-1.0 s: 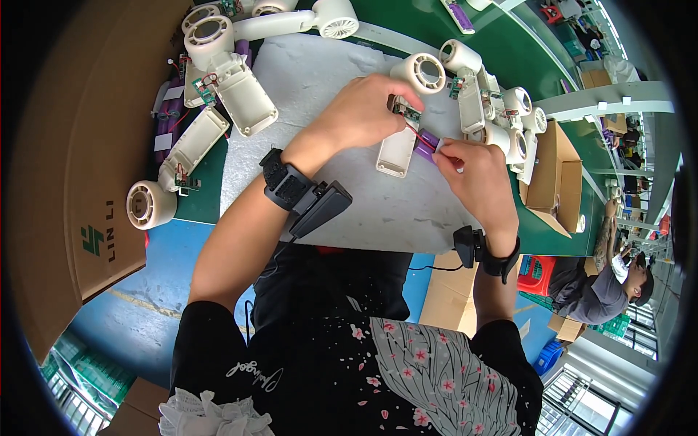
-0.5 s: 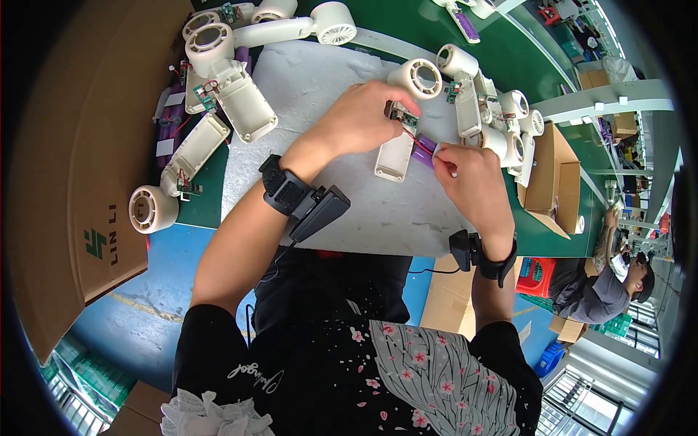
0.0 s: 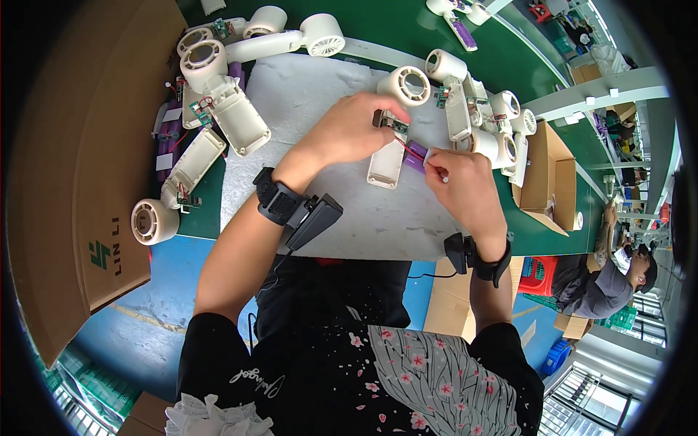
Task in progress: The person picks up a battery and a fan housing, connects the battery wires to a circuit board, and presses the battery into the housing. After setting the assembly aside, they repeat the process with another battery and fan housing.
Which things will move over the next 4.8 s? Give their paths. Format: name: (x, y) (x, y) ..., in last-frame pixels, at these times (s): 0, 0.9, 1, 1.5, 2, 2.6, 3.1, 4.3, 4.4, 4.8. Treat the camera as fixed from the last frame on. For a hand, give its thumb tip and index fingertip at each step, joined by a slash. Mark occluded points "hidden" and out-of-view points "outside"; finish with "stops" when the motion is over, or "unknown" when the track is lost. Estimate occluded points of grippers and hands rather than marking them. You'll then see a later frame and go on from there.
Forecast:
purple battery pack: (424, 161) (423, 160) (424, 160) (426, 161) (426, 161) (436, 172) (434, 177) (404, 169) stops
small white adhesive backing paper: (432, 154) (429, 154) (429, 154) (470, 161) hidden hidden hidden hidden hidden hidden
left hand: (381, 133)/(401, 121) (384, 135)/(401, 123) (383, 135)/(401, 124) (385, 134)/(403, 122) (389, 135)/(406, 124) (396, 136)/(407, 121) (402, 142)/(410, 125) (395, 135)/(407, 130) stops
right hand: (432, 168)/(434, 164) (431, 167)/(435, 166) (431, 166)/(435, 166) (484, 167)/(482, 161) (516, 173)/(518, 165) (430, 177)/(428, 128) (437, 218)/(423, 137) (400, 199)/(404, 146) stops

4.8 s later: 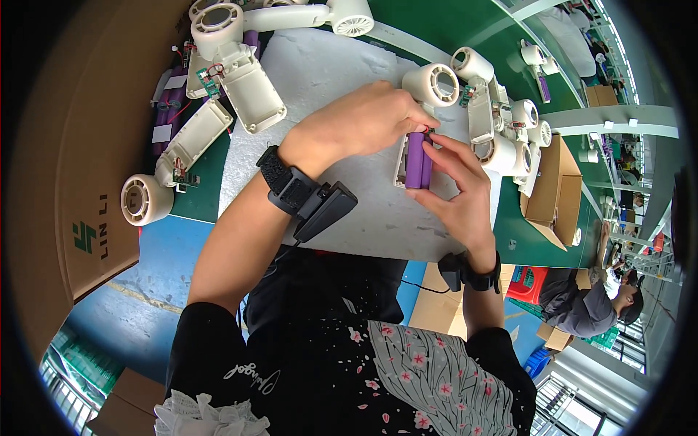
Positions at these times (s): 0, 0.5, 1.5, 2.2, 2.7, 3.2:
white handheld fan housing with circuit board: (420, 125) (418, 124) (417, 123) (418, 125) (418, 120) (416, 43)
purple battery pack: (419, 160) (415, 159) (413, 156) (412, 158) (418, 153) (428, 72)
left hand: (418, 124)/(433, 119) (417, 126)/(430, 124) (407, 155)/(429, 123) (408, 155)/(432, 125) (414, 150)/(430, 122) (419, 108)/(417, 52)
right hand: (414, 194)/(423, 146) (411, 189)/(419, 149) (402, 189)/(425, 136) (403, 189)/(422, 132) (413, 183)/(423, 130) (431, 84)/(411, 44)

